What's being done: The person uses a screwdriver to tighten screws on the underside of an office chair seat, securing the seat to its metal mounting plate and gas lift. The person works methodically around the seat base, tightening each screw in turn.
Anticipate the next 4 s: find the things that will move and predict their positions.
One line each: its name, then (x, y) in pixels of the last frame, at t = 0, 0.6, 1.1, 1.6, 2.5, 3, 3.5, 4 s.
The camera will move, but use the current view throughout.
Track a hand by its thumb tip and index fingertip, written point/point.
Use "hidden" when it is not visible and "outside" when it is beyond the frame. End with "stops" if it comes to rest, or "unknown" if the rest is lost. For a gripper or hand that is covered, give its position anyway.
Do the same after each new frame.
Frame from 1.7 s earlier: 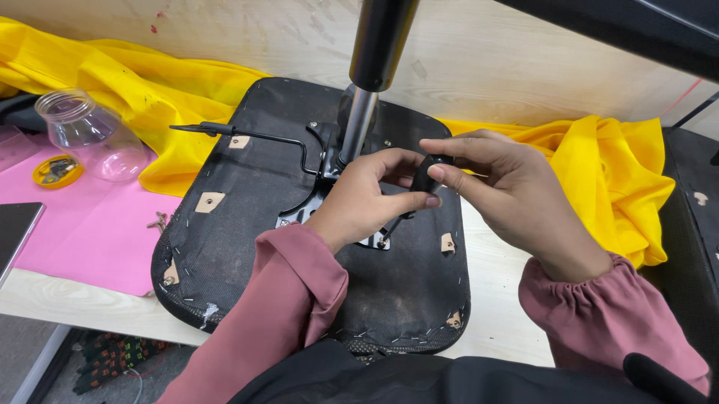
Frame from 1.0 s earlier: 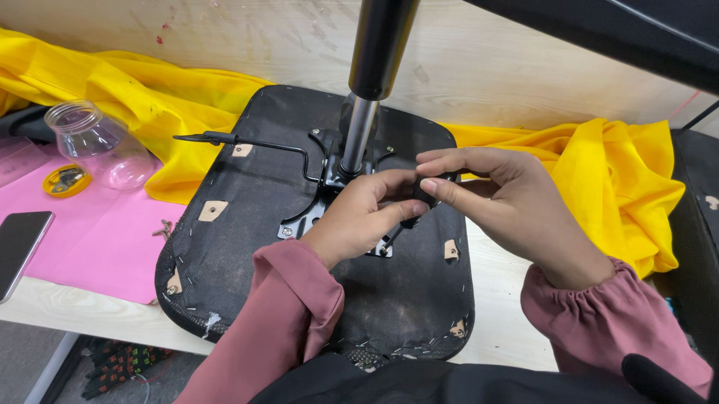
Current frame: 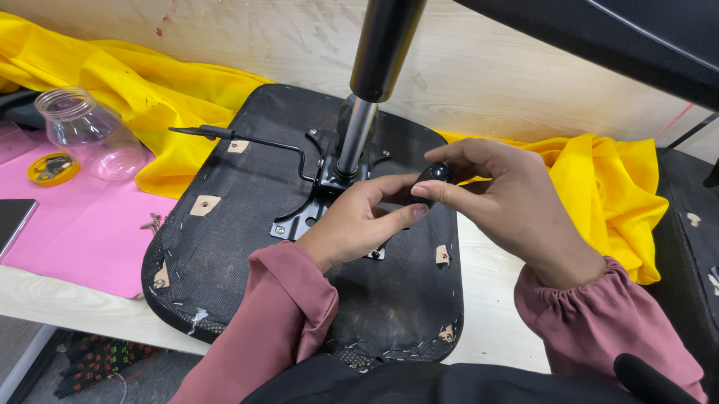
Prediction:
black-handled screwdriver: (418, 199) (415, 196) (419, 198) (420, 199) (418, 211) (422, 215) (426, 211) (429, 210)
left hand: (422, 211)/(428, 183) (422, 215)/(423, 195) (424, 225)/(420, 202) (393, 253)/(387, 233) (398, 270)/(389, 247) (392, 246)/(393, 238) stops
right hand: (424, 193)/(436, 162) (429, 190)/(425, 158) (427, 191)/(426, 169) (437, 180)/(429, 167) (422, 189)/(425, 180) (432, 190)/(415, 127) (436, 178)/(452, 168) (440, 171)/(466, 159)

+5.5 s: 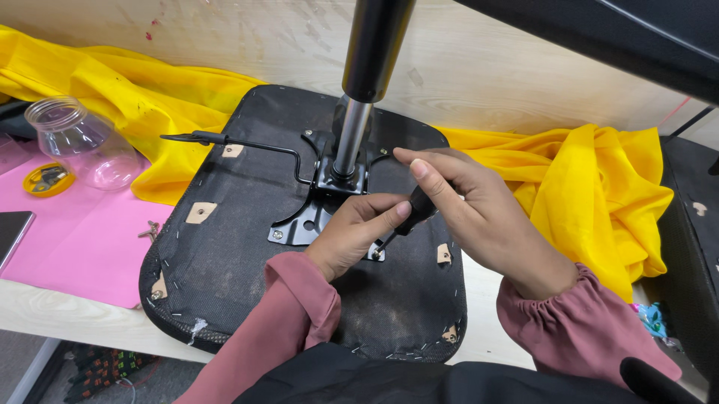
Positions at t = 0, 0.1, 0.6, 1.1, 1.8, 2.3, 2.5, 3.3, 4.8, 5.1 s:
black-handled screwdriver: (415, 210) (416, 209) (416, 202) (410, 199) (417, 206) (418, 207) (417, 200) (407, 194) (406, 192) (408, 197)
left hand: (405, 208)/(419, 208) (408, 210)/(419, 209) (404, 206)/(417, 195) (408, 212)/(422, 193) (423, 224)/(422, 191) (421, 204)/(432, 189) (421, 204)/(425, 182) (423, 204)/(427, 178) (405, 193)/(413, 167) (416, 203)/(422, 178)
right hand: (416, 174)/(398, 157) (414, 180)/(400, 158) (419, 200)/(422, 160) (428, 190)/(420, 160) (432, 185)/(422, 168) (435, 185)/(421, 157) (433, 182)/(445, 143) (424, 188)/(425, 136) (431, 173)/(420, 132) (424, 184)/(418, 154)

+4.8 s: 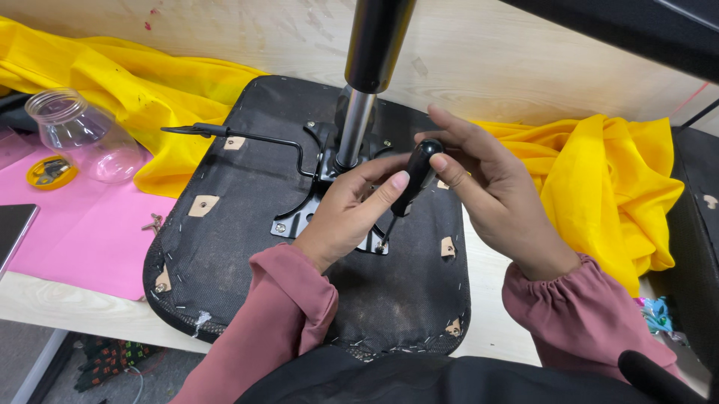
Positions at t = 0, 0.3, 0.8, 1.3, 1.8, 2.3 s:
left hand: (409, 187)/(418, 160) (420, 197)/(427, 172) (417, 200)/(417, 180) (421, 206)/(422, 188) (416, 219)/(422, 206) (412, 212)/(425, 195)
right hand: (437, 167)/(426, 124) (429, 178)/(423, 147) (423, 182)/(417, 147) (417, 191)/(418, 164) (415, 197)/(411, 163) (426, 193)/(419, 163)

